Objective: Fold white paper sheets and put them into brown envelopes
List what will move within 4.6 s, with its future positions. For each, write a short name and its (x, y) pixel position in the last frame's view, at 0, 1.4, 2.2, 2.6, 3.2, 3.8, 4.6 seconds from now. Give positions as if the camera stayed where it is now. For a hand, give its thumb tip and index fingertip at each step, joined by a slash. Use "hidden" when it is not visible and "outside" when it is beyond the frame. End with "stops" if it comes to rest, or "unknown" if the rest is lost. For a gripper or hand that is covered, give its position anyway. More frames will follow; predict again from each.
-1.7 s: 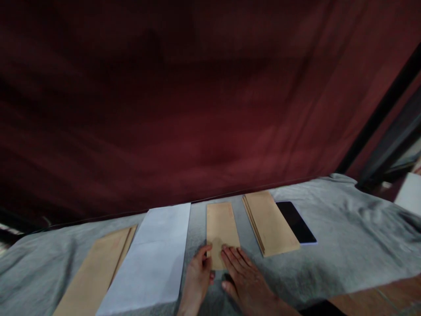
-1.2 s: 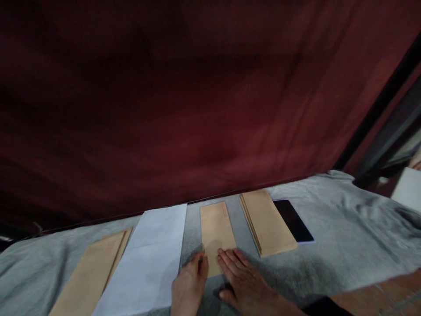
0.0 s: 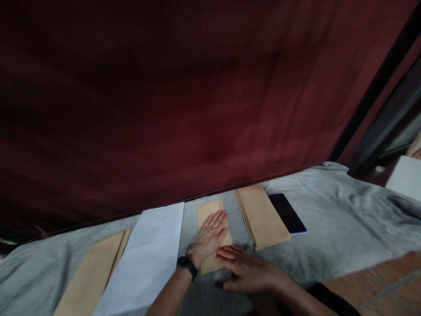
left hand: (226, 231)/(228, 216) (246, 310)/(237, 259) (250, 311)/(240, 260) (247, 307)/(239, 262) (245, 307)/(239, 267) (239, 305)/(233, 263) (220, 287)/(214, 258)
right hand: (222, 293)/(214, 260) (218, 247)/(214, 231) (200, 222)/(198, 212) (202, 239)/(199, 225) (215, 249)/(209, 237) (221, 245)/(220, 225) (232, 297)/(221, 263)

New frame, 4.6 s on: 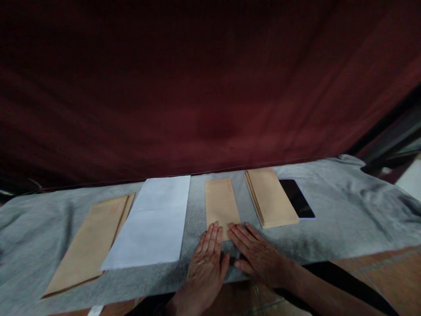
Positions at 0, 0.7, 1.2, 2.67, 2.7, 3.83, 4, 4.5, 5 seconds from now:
single brown envelope: (222, 208) (222, 208) (222, 208) (222, 208) (222, 208) (222, 203) (220, 199) stops
left hand: (225, 255)/(222, 230) (230, 215)/(234, 200) (226, 217)/(225, 201) (230, 235)/(229, 214) (233, 238)/(232, 216) (228, 239)/(234, 231) (227, 237)/(233, 228) (223, 232)/(226, 217) (213, 229)/(222, 212)
right hand: (237, 265)/(228, 235) (235, 276)/(227, 239) (238, 271)/(229, 239) (235, 228)/(228, 213) (235, 228)/(228, 213) (238, 211)/(235, 204) (238, 211)/(234, 204) (236, 215)/(233, 209) (238, 214)/(232, 202)

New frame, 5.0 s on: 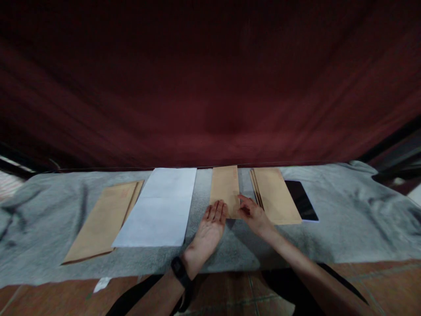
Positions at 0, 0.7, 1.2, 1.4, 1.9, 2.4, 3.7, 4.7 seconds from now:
left hand: (216, 221)/(226, 206) (227, 232)/(231, 214) (230, 237)/(222, 213) (229, 238)/(217, 214) (223, 232)/(227, 211) (232, 238)/(234, 218) (235, 246)/(232, 221) (234, 256)/(233, 227)
right hand: (241, 210)/(235, 197) (231, 246)/(230, 221) (235, 247)/(237, 222) (235, 247)/(239, 221) (230, 228)/(228, 208) (230, 212)/(231, 197) (228, 216)/(232, 200) (209, 192)/(211, 182)

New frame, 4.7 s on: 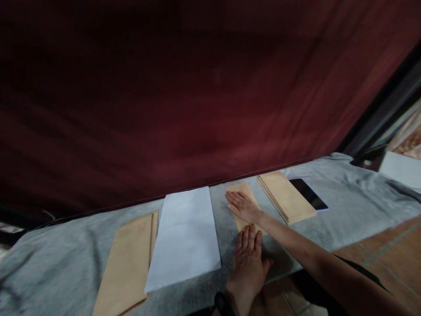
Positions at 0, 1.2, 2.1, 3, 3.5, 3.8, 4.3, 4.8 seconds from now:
left hand: (273, 261)/(261, 233) (245, 216)/(249, 209) (257, 204)/(253, 194) (265, 250)/(261, 224) (262, 250)/(253, 228) (260, 251)/(247, 229) (270, 244)/(267, 220) (264, 244)/(263, 219)
right hand: (228, 206)/(225, 196) (262, 232)/(253, 215) (269, 245)/(256, 226) (268, 251)/(259, 227) (269, 251)/(265, 225) (270, 250)/(267, 225) (264, 239)/(256, 219) (262, 241)/(256, 220)

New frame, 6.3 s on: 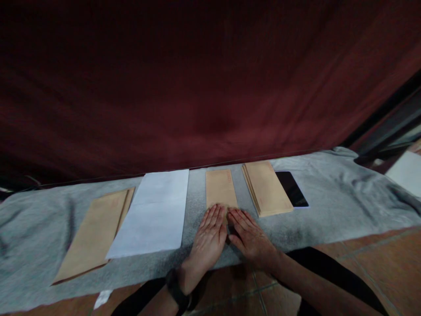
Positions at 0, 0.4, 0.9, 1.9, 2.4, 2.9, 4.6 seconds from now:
left hand: (222, 226)/(225, 208) (230, 217)/(233, 203) (232, 186)/(230, 176) (227, 218)/(226, 202) (230, 220)/(228, 203) (231, 220)/(229, 203) (216, 218)/(209, 197)
right hand: (230, 237)/(228, 215) (227, 241)/(228, 220) (227, 241)/(226, 217) (237, 214)/(233, 201) (238, 210)/(235, 203) (237, 214)/(233, 197) unknown

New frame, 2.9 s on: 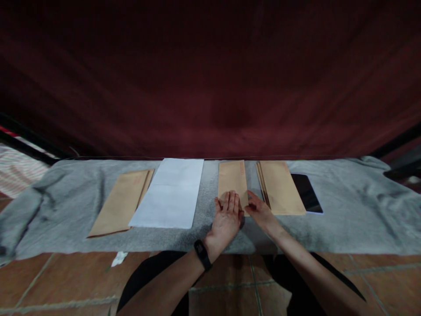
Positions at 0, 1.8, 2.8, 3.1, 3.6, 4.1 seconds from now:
left hand: (240, 212)/(239, 196) (225, 208)/(221, 188) (221, 209)/(221, 193) (222, 211)/(229, 197) (244, 233)/(244, 209) (243, 239)/(239, 210)

